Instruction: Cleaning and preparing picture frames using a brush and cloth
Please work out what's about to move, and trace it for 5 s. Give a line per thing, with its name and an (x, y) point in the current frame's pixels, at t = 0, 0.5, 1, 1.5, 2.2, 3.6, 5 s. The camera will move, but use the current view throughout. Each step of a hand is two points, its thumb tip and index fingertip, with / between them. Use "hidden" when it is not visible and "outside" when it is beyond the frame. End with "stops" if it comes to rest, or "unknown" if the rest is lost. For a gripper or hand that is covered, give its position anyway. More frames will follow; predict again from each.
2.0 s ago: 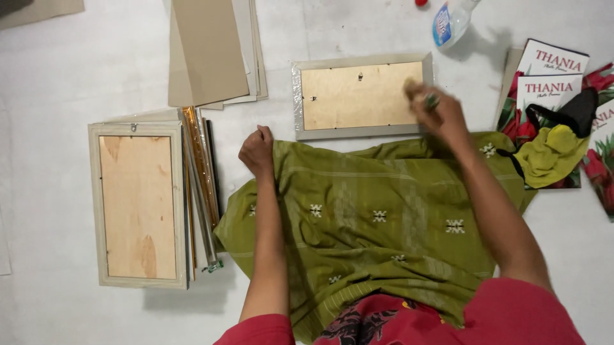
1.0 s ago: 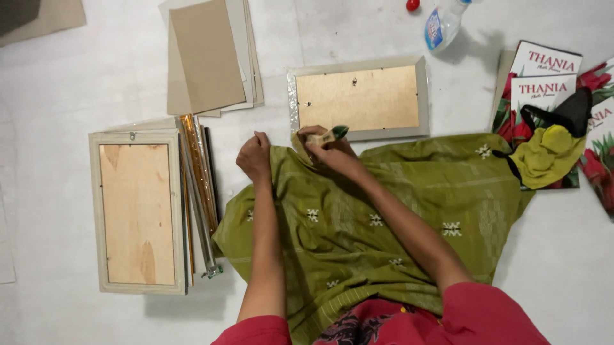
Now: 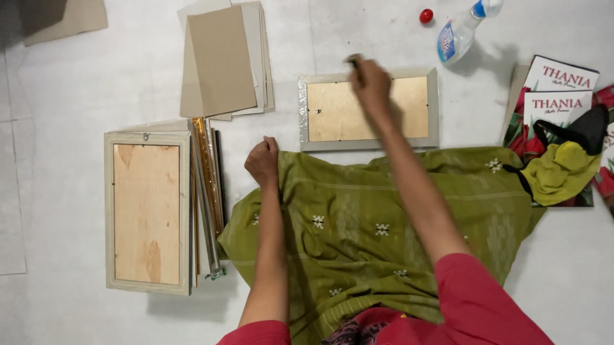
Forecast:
plastic-wrapped picture frame with gold trim: (366, 110) (366, 110) (366, 110) (366, 110) (368, 106) (364, 110) (361, 97)
wooden paintbrush with green tip: (357, 69) (329, 98) (422, 129) (471, 108) (477, 124) stops
left hand: (264, 139)/(272, 157) (262, 139)/(271, 155) (259, 138)/(269, 154) (263, 138)/(272, 153) (260, 135)/(269, 150) (303, 97)/(289, 103) (277, 121)/(287, 122)
right hand: (354, 71)/(347, 59) (311, 108)/(315, 103) (411, 123)/(414, 131) (452, 102)/(475, 96) (415, 99)/(437, 101) (424, 91)/(436, 86) (450, 93)/(450, 86)

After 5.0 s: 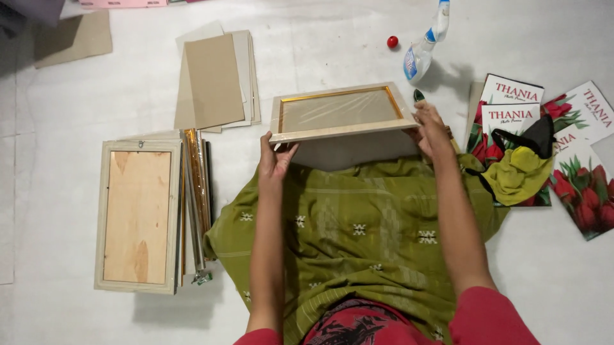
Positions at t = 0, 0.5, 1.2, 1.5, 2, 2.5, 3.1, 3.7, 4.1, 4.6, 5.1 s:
wooden paintbrush with green tip: (432, 121) (432, 121) (432, 121) (432, 121) (431, 132) (400, 72) (378, 129) (357, 131) (368, 122) (287, 131) (379, 118)
left hand: (268, 133)/(277, 137) (273, 142)/(279, 148) (296, 150)/(283, 142) (293, 146)/(284, 140) (260, 147)/(256, 151) (249, 144)/(255, 158) (250, 143)/(259, 158) (251, 145)/(259, 158) stops
right hand: (416, 109)/(416, 104) (396, 133)/(397, 136) (386, 137)/(399, 129) (388, 142)/(401, 130) (421, 137)/(441, 129) (402, 82)/(401, 70) (383, 149)/(379, 137) (364, 148)/(362, 125) (362, 136)/(370, 129) (293, 152)/(294, 129) (376, 124)/(383, 119)

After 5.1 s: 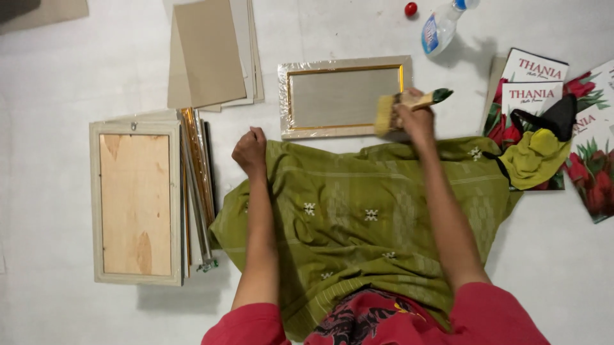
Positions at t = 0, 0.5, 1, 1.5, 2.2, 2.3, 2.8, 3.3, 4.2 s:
wooden paintbrush with green tip: (408, 106) (291, 126) (284, 66) (294, 116) (392, 58) (417, 58) (297, 68) (433, 62) (393, 91)
right hand: (393, 106)/(400, 99) (295, 132)/(286, 119) (268, 72)/(273, 61) (296, 123)/(284, 117) (387, 56)/(393, 41) (411, 60)/(419, 40) (291, 73)/(293, 58) (417, 58)/(425, 52) (379, 87)/(389, 86)

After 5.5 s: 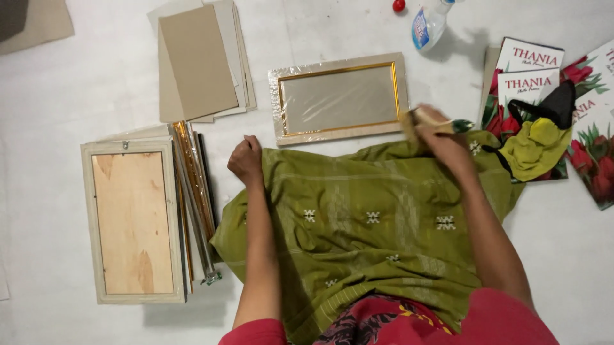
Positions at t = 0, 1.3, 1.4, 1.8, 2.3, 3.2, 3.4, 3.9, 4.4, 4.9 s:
wooden paintbrush with green tip: (430, 127) (313, 131) (289, 143) (291, 94) (274, 120) (373, 62) (423, 57) (266, 109) (429, 67) (302, 115)
right hand: (414, 128)/(419, 108) (311, 146)/(306, 120) (294, 150)/(282, 127) (282, 105)/(284, 93) (288, 132)/(285, 124) (354, 68)/(361, 47) (407, 56)/(414, 48) (260, 117)/(264, 113) (410, 66)/(420, 53) (286, 117)/(288, 105)

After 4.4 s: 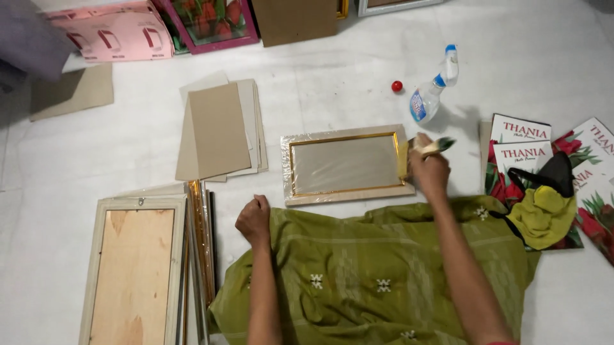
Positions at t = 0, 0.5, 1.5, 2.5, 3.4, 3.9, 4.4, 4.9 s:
wooden paintbrush with green tip: (422, 152) (314, 188) (331, 193) (345, 177) (300, 167) (412, 146) (295, 164) (410, 152)
right hand: (406, 151)/(413, 141) (300, 189)/(301, 178) (318, 188)/(323, 182) (329, 179)/(338, 178) (294, 170)/(291, 161) (403, 144)/(408, 130) (291, 168)/(288, 162) (399, 149)/(406, 136)

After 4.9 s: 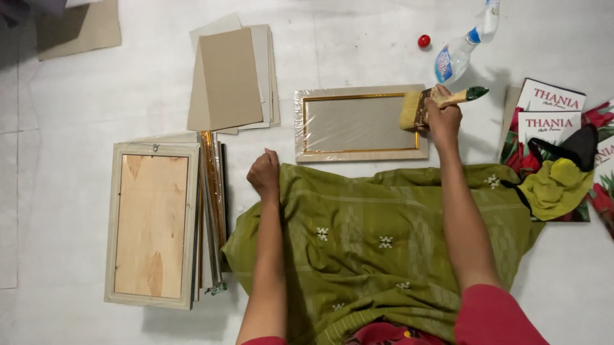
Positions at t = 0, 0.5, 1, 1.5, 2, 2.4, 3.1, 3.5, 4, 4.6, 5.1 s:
wooden paintbrush with green tip: (436, 104) (411, 120) (434, 102) (324, 120) (348, 166) (446, 119) (362, 153) (419, 153) (357, 138) (483, 147) (465, 121)
left hand: (266, 152)/(272, 166) (271, 151)/(274, 167) (289, 161)/(269, 166) (291, 160)/(271, 167) (292, 157)/(272, 165) (295, 157)/(274, 165) (295, 161)/(274, 167) (296, 161)/(274, 168) (294, 164)/(273, 169) (293, 160)/(272, 165) (292, 157)/(273, 165)
right hand: (425, 101)/(435, 85) (397, 122)/(401, 102) (416, 105)/(423, 102) (329, 128)/(315, 111) (348, 178)/(331, 162) (423, 124)/(432, 130) (351, 157)/(357, 151) (407, 152)/(413, 137) (351, 136)/(353, 133) (472, 133)/(503, 127) (450, 45)/(489, 18)

